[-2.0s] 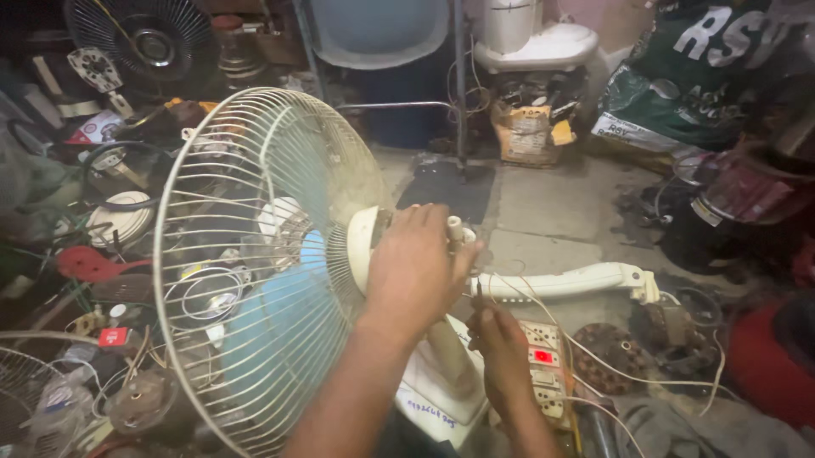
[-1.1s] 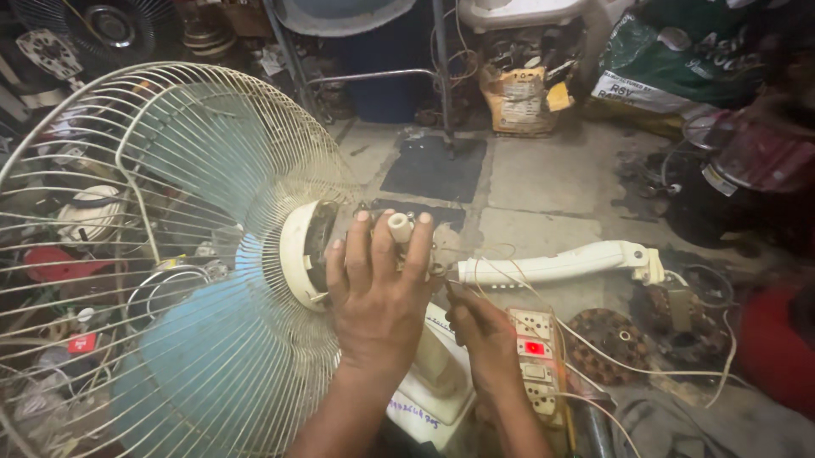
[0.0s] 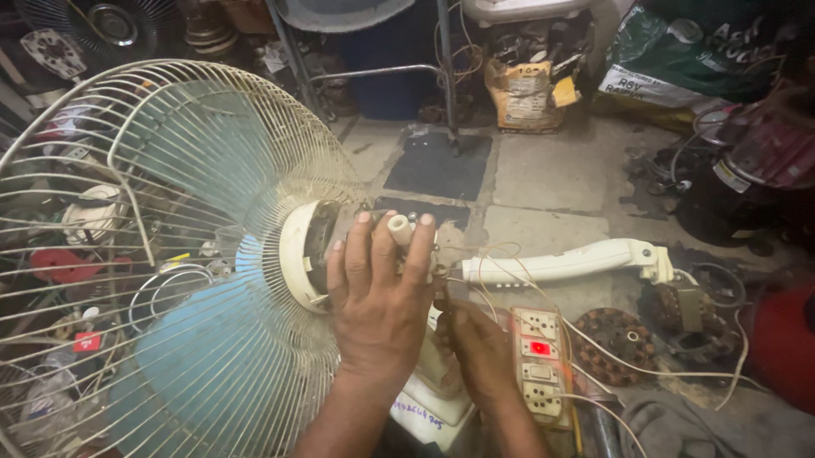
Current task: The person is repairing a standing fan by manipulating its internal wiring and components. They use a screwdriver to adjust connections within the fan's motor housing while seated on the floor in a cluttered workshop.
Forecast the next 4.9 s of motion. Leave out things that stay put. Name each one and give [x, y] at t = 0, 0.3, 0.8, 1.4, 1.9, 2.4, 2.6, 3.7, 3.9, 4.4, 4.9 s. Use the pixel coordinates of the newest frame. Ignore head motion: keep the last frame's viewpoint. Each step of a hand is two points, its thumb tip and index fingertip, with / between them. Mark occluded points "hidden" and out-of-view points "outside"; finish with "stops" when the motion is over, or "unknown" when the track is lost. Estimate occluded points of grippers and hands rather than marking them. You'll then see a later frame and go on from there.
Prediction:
left hand: [429, 265]/[424, 216] [437, 276]/[424, 217] [438, 276]/[422, 218] [435, 278]/[421, 218] [438, 278]/[420, 218] [436, 276]/[417, 216] stops
right hand: [457, 313]/[437, 305] [450, 314]/[436, 299] [447, 317]/[445, 303] [446, 313]/[447, 301] [444, 311]/[435, 301] [448, 308]/[441, 300] [450, 310]/[444, 298] [445, 315]/[439, 305] [449, 311]/[445, 300] [448, 308]/[426, 313] [450, 310]/[452, 296]

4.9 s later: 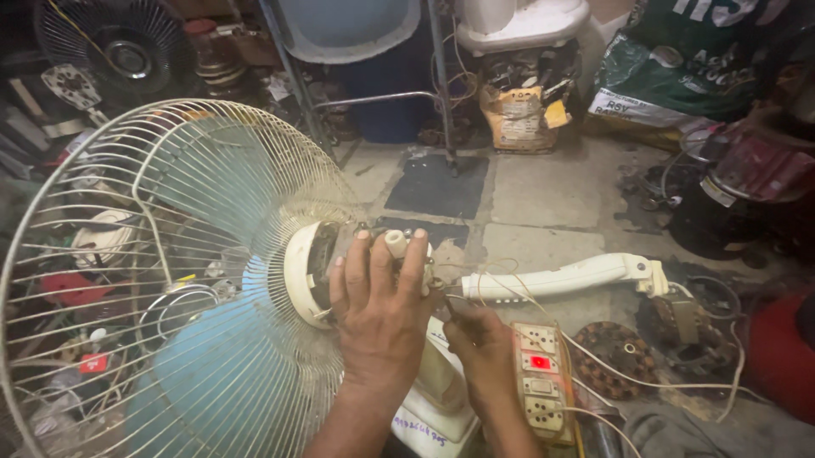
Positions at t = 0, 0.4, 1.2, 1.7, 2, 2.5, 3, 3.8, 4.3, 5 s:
small yellow screwdriver: [451, 312] [449, 310] [442, 317] [453, 350] [454, 350] [458, 370] [468, 360] [447, 354] [438, 358] [425, 352]
left hand: [434, 287]/[416, 234] [438, 289]/[415, 232] [439, 294]/[415, 234] [416, 293]/[418, 235] [414, 301]/[417, 232] [399, 310]/[417, 247] [366, 405]/[367, 338] outside/[416, 454] outside/[418, 451] outside/[417, 451]
right hand: [451, 325]/[453, 312] [452, 328]/[444, 314] [446, 309]/[439, 297] [443, 294]/[438, 289] [442, 296]/[436, 292] [451, 307]/[448, 313] [457, 289]/[457, 285] [446, 289]/[450, 282] [448, 290]/[438, 283] [457, 283]/[437, 293]

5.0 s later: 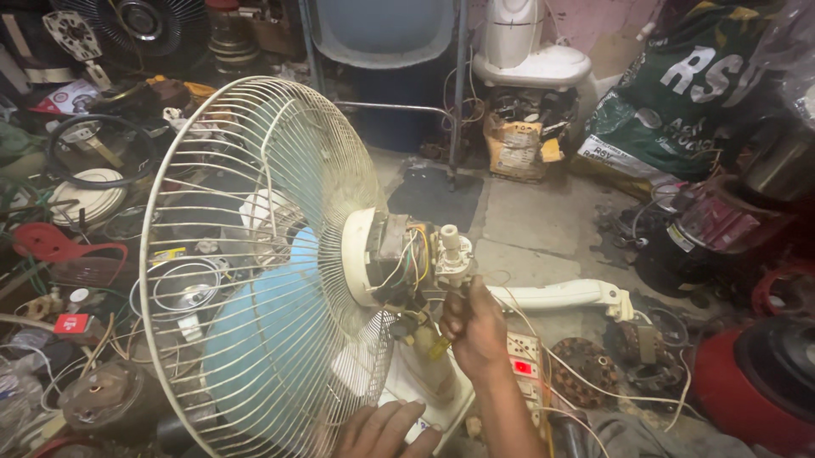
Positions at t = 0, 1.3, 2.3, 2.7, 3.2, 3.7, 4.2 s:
white table fan with blue blades: [343, 261] [359, 237] [350, 236] [344, 239] [339, 239] [346, 236] [350, 235]
small yellow screwdriver: [443, 338] [484, 390] [436, 335] [416, 309] [423, 308] [421, 300] hidden
cream plastic gearbox with knob: [452, 256] [452, 256] [406, 300] [396, 302] [407, 304] [417, 300] [423, 298]
left hand: [422, 438]/[430, 426] [328, 303]/[327, 258] [392, 325]/[387, 261] [391, 327]/[393, 267] [369, 300]/[396, 272] [377, 283]/[395, 274] [380, 281]/[403, 273]
right hand: [481, 280]/[459, 287] [488, 401]/[492, 389] [429, 343]/[433, 309] [427, 331]/[415, 305] [422, 317]/[418, 293] [428, 319]/[433, 300] [442, 341]/[434, 294]

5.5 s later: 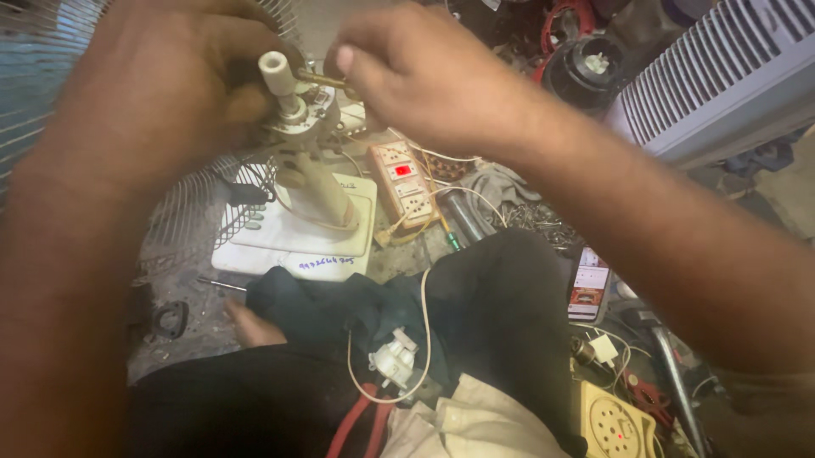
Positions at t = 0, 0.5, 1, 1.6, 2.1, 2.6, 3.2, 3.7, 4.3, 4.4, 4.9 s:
white table fan with blue blades: [159, 140] [151, 53] [135, 55] [150, 41] [160, 40] [160, 38] [144, 32] [150, 43] stops
small yellow screwdriver: [329, 81] [364, 97] [341, 92] [346, 135] [357, 128] [322, 115] [323, 101] [335, 105] [340, 102] [349, 110] [360, 110]
cream plastic gearbox with knob: [301, 108] [300, 113] [283, 108] [283, 109] [282, 110] [280, 108] [281, 96] [289, 101] [291, 105] stops
left hand: [267, 96]/[271, 59] [273, 105]/[285, 65] [250, 97]/[270, 52] [255, 120]/[262, 70] [239, 115]/[262, 72] [231, 107]/[262, 72] [237, 96]/[266, 58] [249, 90]/[261, 64] [270, 114]/[273, 68] [265, 113]/[272, 68] [254, 106]/[270, 66]
right hand: [340, 73]/[338, 62] [344, 93]/[343, 74] [333, 103]/[327, 68] [357, 145]/[342, 122] [362, 136]/[344, 109] [339, 136]/[318, 119] [354, 127]/[339, 92] [350, 106]/[346, 100] [359, 117]/[342, 97] [353, 119]/[344, 101] [352, 112]/[350, 101]

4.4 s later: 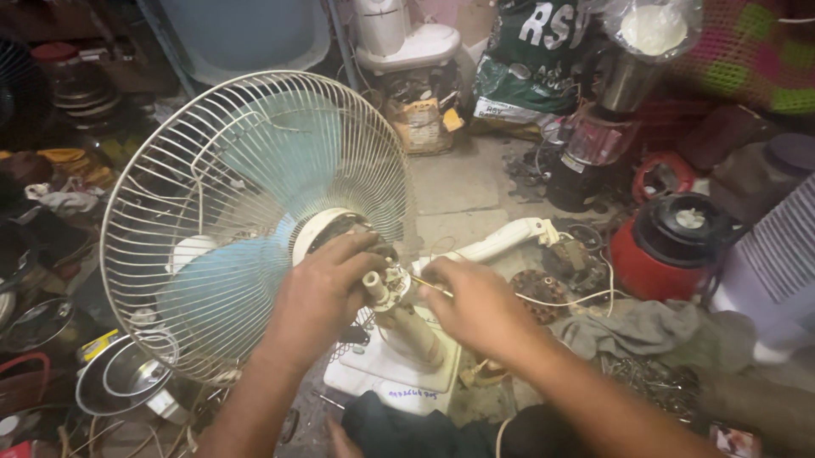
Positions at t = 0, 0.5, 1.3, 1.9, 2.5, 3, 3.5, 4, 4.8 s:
small yellow screwdriver: [430, 286] [439, 287] [437, 288] [428, 285] [428, 282] [463, 300] [488, 401] [469, 398] outside
cream plastic gearbox with knob: [387, 288] [390, 289] [394, 288] [393, 288] [398, 285] [416, 299] [421, 397] [431, 447] [431, 441]
left hand: [370, 290]/[381, 264] [365, 286]/[380, 263] [376, 283]/[387, 263] [373, 281]/[388, 261] [378, 277]/[394, 259] [395, 289]/[411, 274] [389, 397]/[402, 375] [403, 434]/[414, 418] [366, 433]/[397, 417]
right hand: [432, 294]/[428, 278] [432, 290]/[433, 278] [433, 297]/[432, 276] [438, 285]/[435, 282] [440, 292]/[438, 278] [451, 307]/[444, 282] [485, 417]/[471, 381] [456, 418]/[446, 423] outside/[457, 433]

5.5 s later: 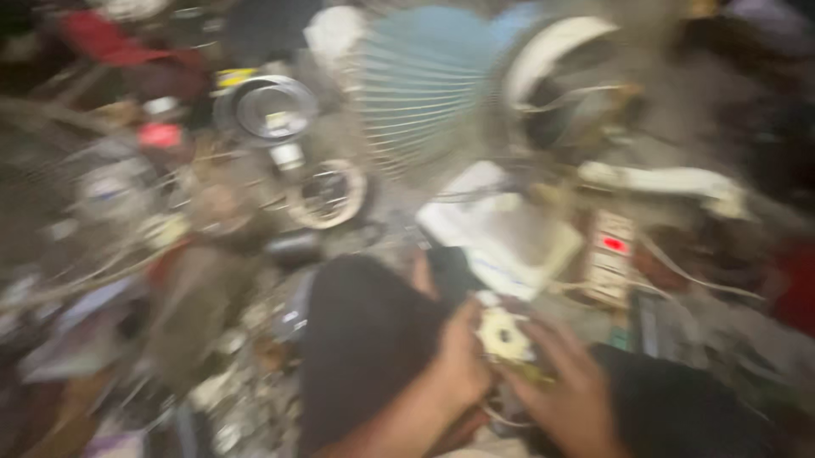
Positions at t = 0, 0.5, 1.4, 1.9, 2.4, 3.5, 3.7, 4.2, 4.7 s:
small yellow screwdriver: [532, 373] hidden hidden hidden hidden hidden [710, 215] [732, 223] hidden
cream plastic gearbox with knob: [504, 336] [466, 363] [401, 408] [389, 415] hidden hidden hidden hidden hidden
cream plastic gearbox housing: hidden hidden hidden [216, 301] [375, 262] [643, 173] [642, 181] [658, 182] [610, 214]
left hand: [478, 297]/[513, 302] [503, 354]/[514, 337] [238, 410]/[230, 394] [180, 301]/[210, 309] [354, 243]/[394, 285] [449, 302]/[460, 307] [443, 303]/[456, 305] [426, 302]/[441, 291] [509, 240]/[539, 229]
right hand: [507, 370]/[527, 328] [507, 368]/[516, 332] [428, 438]/[405, 374] [425, 388]/[418, 346] [454, 330]/[476, 255] [616, 202]/[677, 170] [658, 196]/[660, 179] [656, 206]/[680, 187] [595, 251]/[695, 206]

